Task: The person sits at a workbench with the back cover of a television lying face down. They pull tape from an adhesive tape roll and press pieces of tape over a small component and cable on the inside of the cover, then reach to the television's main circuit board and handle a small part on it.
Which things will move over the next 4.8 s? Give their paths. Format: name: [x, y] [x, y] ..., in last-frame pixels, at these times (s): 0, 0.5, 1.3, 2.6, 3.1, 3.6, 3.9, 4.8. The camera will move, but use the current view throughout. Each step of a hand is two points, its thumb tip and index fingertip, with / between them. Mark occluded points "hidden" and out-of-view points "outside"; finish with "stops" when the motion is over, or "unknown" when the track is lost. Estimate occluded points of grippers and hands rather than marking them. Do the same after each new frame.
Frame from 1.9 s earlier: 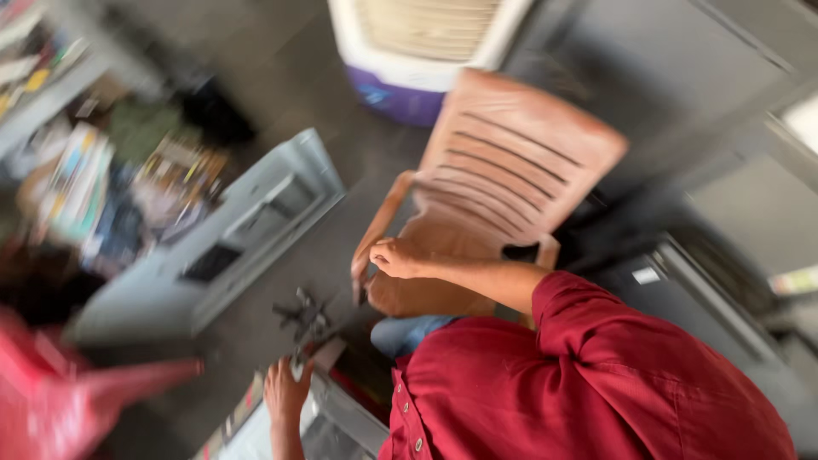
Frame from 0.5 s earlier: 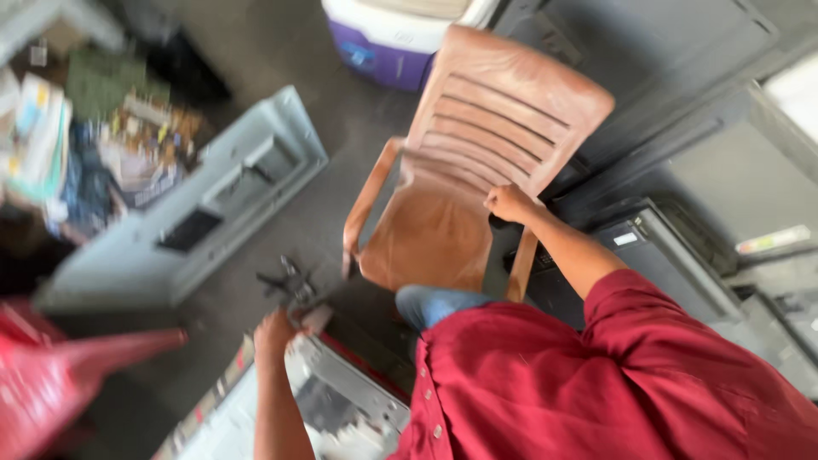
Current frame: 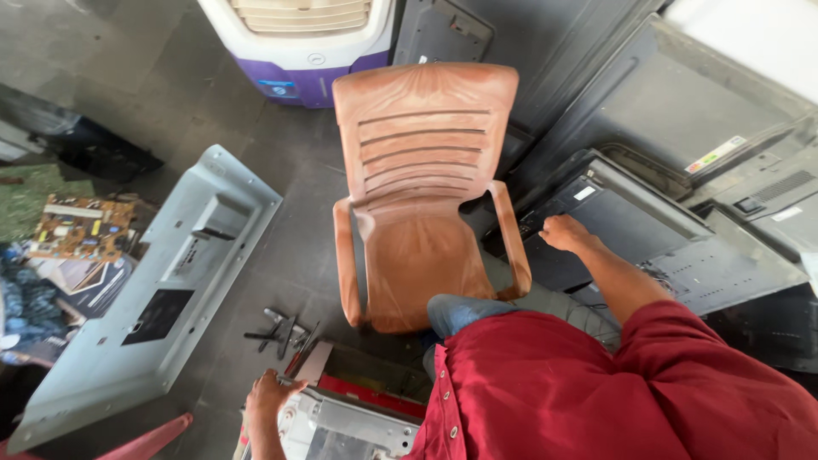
left hand: [314, 380]/[273, 367] [315, 378]/[279, 367] [313, 262]/[295, 248] outside outside outside outside outside
right hand: [531, 230]/[540, 229] [553, 219]/[562, 220] [548, 130]/[556, 135] unknown

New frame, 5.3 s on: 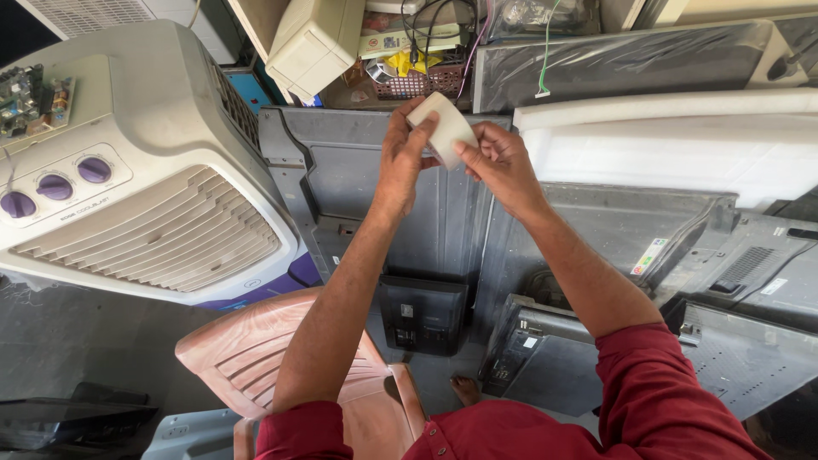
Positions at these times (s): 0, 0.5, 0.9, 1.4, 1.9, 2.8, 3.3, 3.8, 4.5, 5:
roll of clear adhesive tape: [444, 128] [415, 138] [270, 241] outside outside outside outside outside outside outside
left hand: [430, 118]/[422, 101] [414, 148]/[388, 108] [291, 259]/[230, 229] outside outside outside outside outside outside outside
right hand: [459, 145]/[456, 148] [431, 146]/[432, 158] [291, 241]/[297, 244] outside outside outside outside outside outside outside

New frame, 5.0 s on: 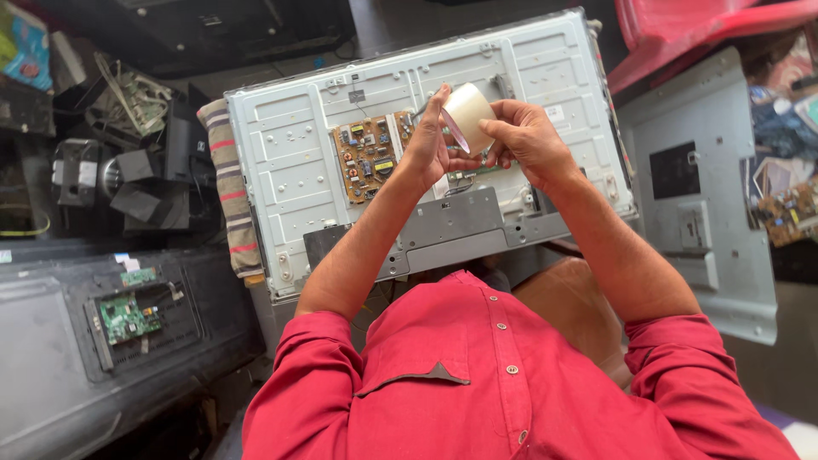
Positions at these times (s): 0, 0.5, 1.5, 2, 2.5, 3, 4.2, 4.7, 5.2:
roll of clear adhesive tape: [468, 118] [472, 97] [478, 114] [483, 139] [461, 114] [443, 128] [423, 143] stops
left hand: [439, 86]/[468, 111] [467, 85]/[449, 88] [508, 127]/[449, 96] [488, 144]/[474, 142] [457, 120]/[461, 111] [433, 128]/[443, 118] [428, 150]/[433, 140] stops
right hand: [486, 121]/[479, 119] [495, 84]/[489, 94] [502, 110]/[489, 115] [493, 131]/[476, 121] [479, 110]/[461, 106] [459, 119]/[448, 119] [441, 128]/[433, 130] stops

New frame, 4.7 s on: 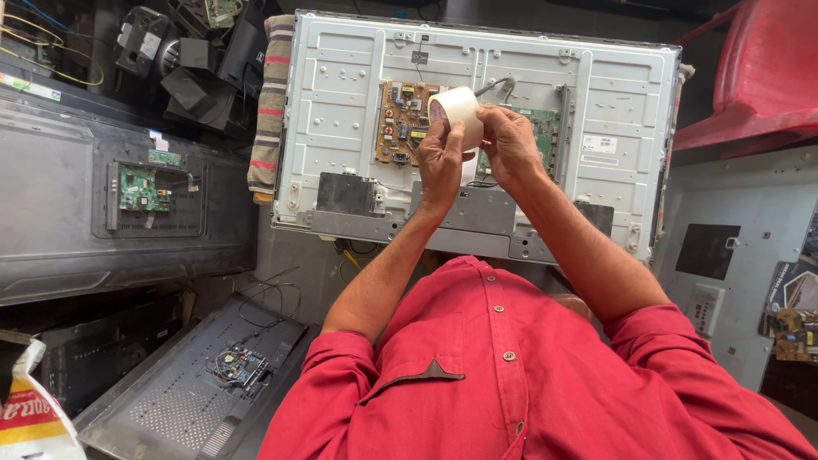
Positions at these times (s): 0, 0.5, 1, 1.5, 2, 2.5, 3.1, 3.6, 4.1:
roll of clear adhesive tape: [455, 118] [461, 114] [471, 115] [474, 118] [477, 121] [482, 126] [504, 132] [573, 123] [673, 96]
left hand: [457, 125]/[467, 120] [461, 124]/[472, 117] [471, 124]/[483, 121] [477, 128]/[487, 126] [480, 133]/[490, 129] [484, 137]/[493, 134] [508, 143]/[516, 137] [575, 135]/[584, 131] [672, 109]/[681, 103]
right hand: [483, 111]/[473, 109] [480, 113]/[476, 110] [488, 117]/[481, 112] [489, 117]/[482, 113] [488, 121]/[482, 114] [493, 122]/[486, 118] [520, 131]/[511, 124] [591, 124]/[579, 119] [689, 100]/[673, 97]

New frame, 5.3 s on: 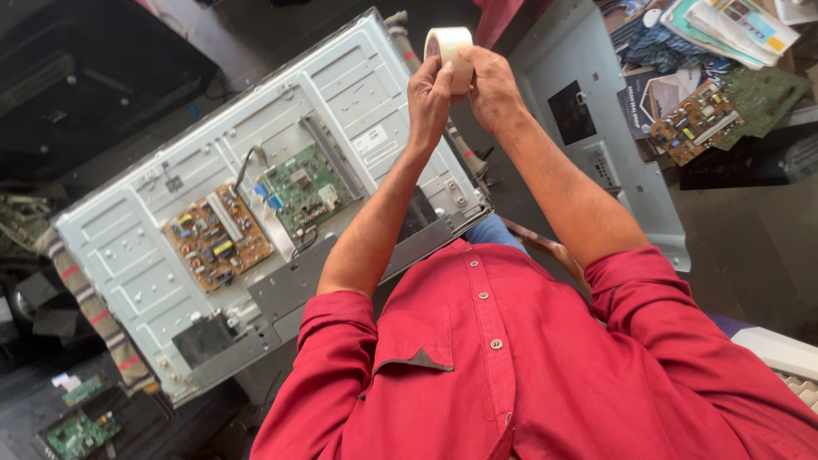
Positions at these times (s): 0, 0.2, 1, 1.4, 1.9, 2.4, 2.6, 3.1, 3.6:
roll of clear adhesive tape: [449, 56] [461, 57] [471, 34] [467, 44] [446, 31] [409, 17] outside outside outside
left hand: [448, 61]/[462, 53] [460, 61]/[472, 54] [468, 41]/[479, 34] [470, 51]/[478, 41] [465, 38]/[461, 27] [436, 14]/[431, 8] outside outside outside
right hand: [467, 49]/[453, 48] [481, 53]/[465, 51] [499, 20]/[481, 21] [491, 28]/[479, 32] [477, 18]/[473, 7] [442, 0]/outside outside outside outside

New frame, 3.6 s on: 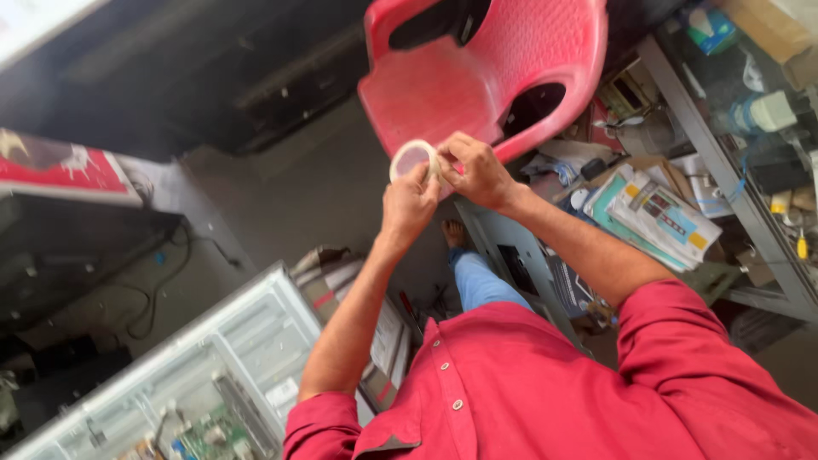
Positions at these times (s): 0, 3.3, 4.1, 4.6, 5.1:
roll of clear adhesive tape: [415, 167] outside outside outside outside
left hand: [436, 175]/[435, 165] outside outside outside outside
right hand: [439, 161]/[441, 154] outside outside unknown

